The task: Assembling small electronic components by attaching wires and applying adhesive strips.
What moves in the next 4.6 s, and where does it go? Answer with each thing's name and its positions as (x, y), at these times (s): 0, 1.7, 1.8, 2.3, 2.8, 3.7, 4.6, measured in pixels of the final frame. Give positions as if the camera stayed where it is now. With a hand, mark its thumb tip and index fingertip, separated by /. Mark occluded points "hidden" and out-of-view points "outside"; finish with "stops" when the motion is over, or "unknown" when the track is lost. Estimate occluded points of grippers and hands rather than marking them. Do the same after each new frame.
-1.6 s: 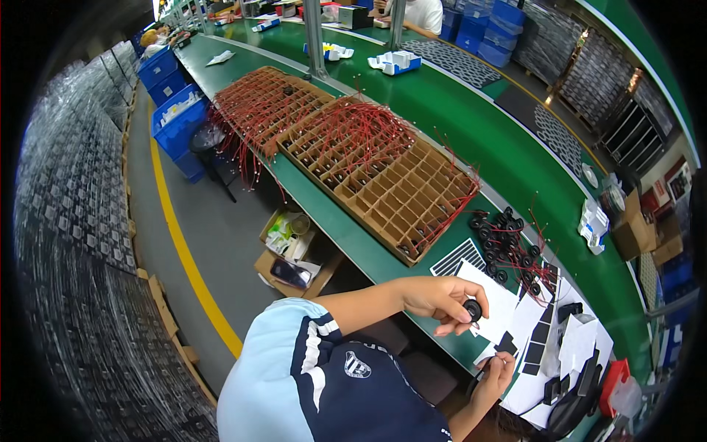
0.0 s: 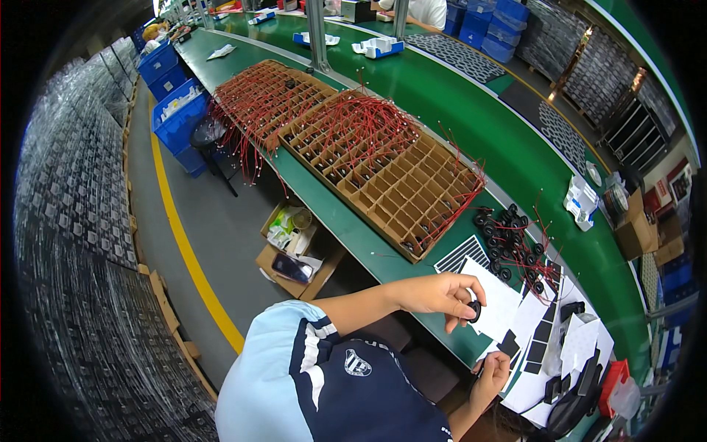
round black speaker with red wire: (473, 311) (469, 310) (469, 310) (469, 310) (470, 311) (471, 312) (472, 330)
left hand: (474, 314)/(483, 306) (470, 314)/(479, 306) (470, 314)/(479, 306) (469, 314)/(478, 306) (470, 314)/(478, 307) (473, 315)/(479, 308) (473, 333)/(478, 328)

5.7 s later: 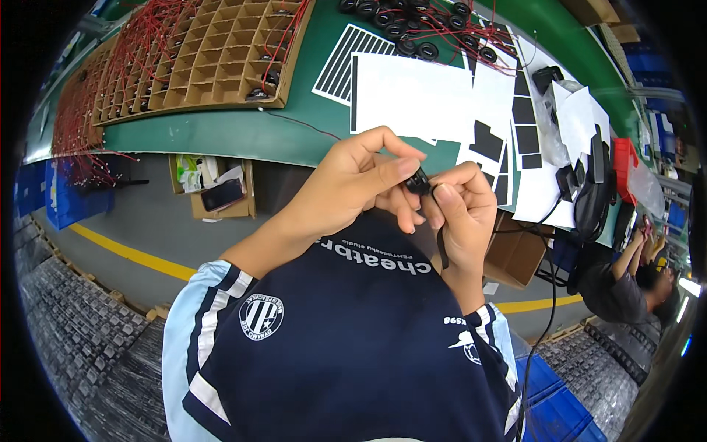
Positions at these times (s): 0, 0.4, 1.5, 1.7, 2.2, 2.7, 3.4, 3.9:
round black speaker with red wire: (416, 180) (413, 181) (404, 170) (408, 173) (398, 176) (395, 172) (404, 173) (403, 174)
narrow black adhesive strip: (440, 238) (435, 237) (417, 185) (415, 181) (404, 174) (403, 174) (412, 175) (410, 172)
left hand: (409, 160)/(417, 165) (404, 159)/(413, 169) (407, 162)/(407, 156) (406, 158)/(399, 161) (409, 170)/(398, 169) (397, 147)/(389, 159) (412, 158)/(406, 158) (399, 148)/(400, 164)
right hand: (441, 185)/(437, 187) (440, 186)/(437, 184) (420, 194)/(424, 199) (420, 191)/(425, 199) (409, 194)/(417, 200) (412, 184)/(417, 191) (418, 184)/(421, 194) (418, 185)/(421, 192)

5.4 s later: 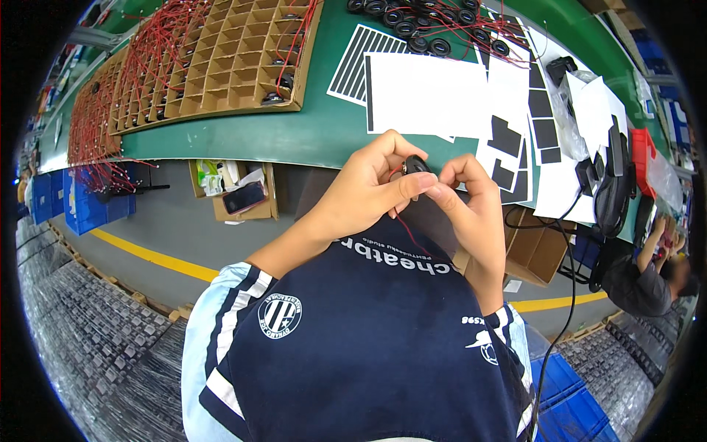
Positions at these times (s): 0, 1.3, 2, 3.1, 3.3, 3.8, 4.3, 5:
round black speaker with red wire: (415, 170) (427, 181) (442, 188) (407, 179) (402, 177) (381, 176) (404, 178) (394, 153)
left hand: (429, 176)/(424, 166) (416, 150)/(426, 122) (400, 131)/(406, 108) (420, 155)/(425, 134) (432, 180)/(435, 141) (407, 172)/(415, 176) (427, 196)/(423, 173) (398, 137)/(405, 147)
right hand: (427, 185)/(442, 186) (408, 207)/(427, 145) (405, 208)/(485, 138) (402, 199)/(433, 128) (403, 203)/(443, 120) (513, 146)/(517, 130) (500, 169)/(504, 157) (497, 169)/(500, 160)

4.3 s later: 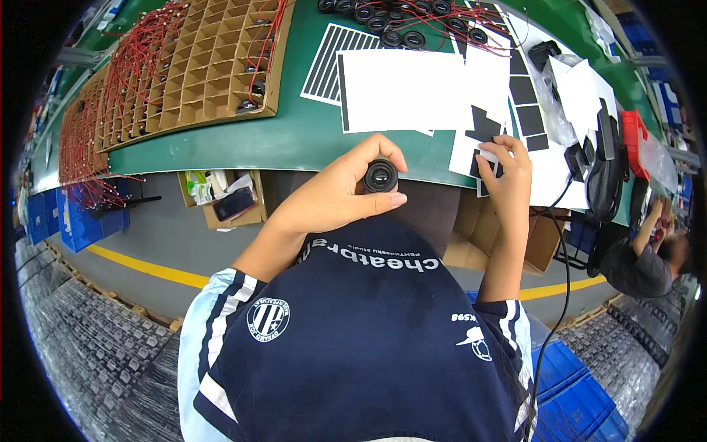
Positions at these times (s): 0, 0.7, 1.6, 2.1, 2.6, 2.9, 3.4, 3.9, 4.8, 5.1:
round black speaker with red wire: (380, 177) (369, 152) (375, 176) (373, 163) (391, 172) (396, 176) (393, 176) (390, 119) hidden hidden
black rectangular adhesive pad: (482, 167) (482, 167) (482, 167) (503, 168) (413, 184) (409, 178) hidden hidden hidden hidden
left hand: (405, 194)/(400, 170) (372, 135)/(381, 144) (377, 185)/(384, 175) (374, 179)/(368, 151) (392, 188)/(384, 161) (396, 194)/(385, 164) (397, 198)/(383, 167) (396, 138)/(399, 99) outside/(230, 3) (249, 2)/(231, 6)
right hand: (485, 160)/(488, 148) (481, 160)/(484, 150) (483, 159)/(487, 153) (489, 155)/(494, 155) (428, 173)/(418, 178) (424, 172)/(414, 179) (411, 171)/(412, 173) (409, 184)/(408, 161) (401, 186)/(397, 182) (402, 189)/(399, 185)

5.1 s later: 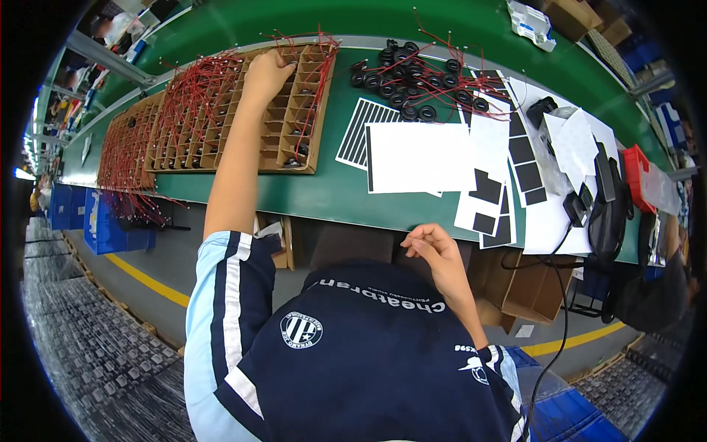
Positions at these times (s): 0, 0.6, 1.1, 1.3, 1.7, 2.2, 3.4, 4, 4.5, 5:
round black speaker with red wire: hidden hidden hidden hidden hidden (366, 86) (308, 15) (455, 214) (453, 222) (431, 190)
black rectangular adhesive pad: (484, 223) (484, 223) (484, 223) (484, 223) (484, 223) (484, 223) (484, 223) (485, 223) (492, 211) (488, 198)
left hand: (293, 67)/(277, 68) (293, 66)/(285, 67) (366, 72)/(363, 61) (377, 81)/(368, 69) (381, 85)/(371, 69) (371, 96)/(372, 82) (315, 25)/outside (458, 227)/(465, 212) (457, 238)/(465, 222) (428, 207)/(441, 186)
right hand: (414, 241)/(412, 237) (411, 241)/(409, 238) (415, 244)/(414, 240) (429, 243)/(427, 239) (485, 227)/(487, 214) (474, 221)/(477, 213) (474, 220)/(480, 214) (477, 220)/(481, 215) (486, 211)/(489, 208) (482, 203)/(482, 202)

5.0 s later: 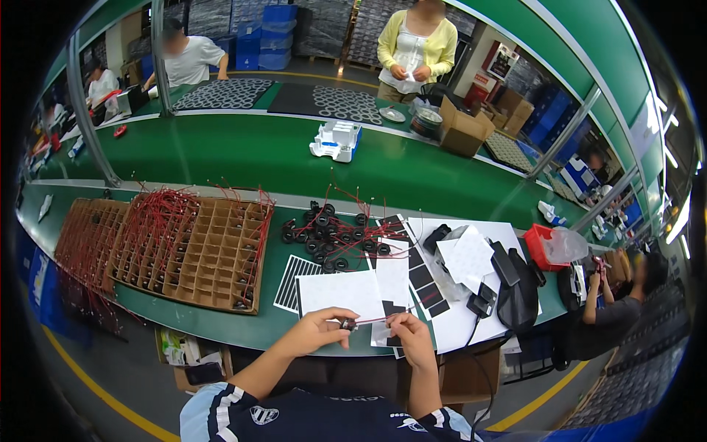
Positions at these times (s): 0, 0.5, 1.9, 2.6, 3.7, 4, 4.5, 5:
round black speaker with red wire: (348, 324) (346, 328) (350, 336) (350, 337) (295, 316) (307, 312) (308, 306) (305, 287)
black rectangular adhesive pad: (392, 322) (388, 332) (350, 338) (349, 338) hidden hidden hidden hidden
left hand: (347, 336)/(355, 319) (333, 322)/(349, 319) (340, 326)/(352, 325) (341, 327)/(352, 327) (286, 306)/(296, 306) (299, 302)/(307, 302) (300, 296)/(307, 296) (298, 278)/(306, 280)
right hand: (392, 326)/(392, 324) (388, 334)/(388, 333) (363, 337)/(359, 336) (360, 337)/(359, 338) (294, 295)/(299, 275) stops

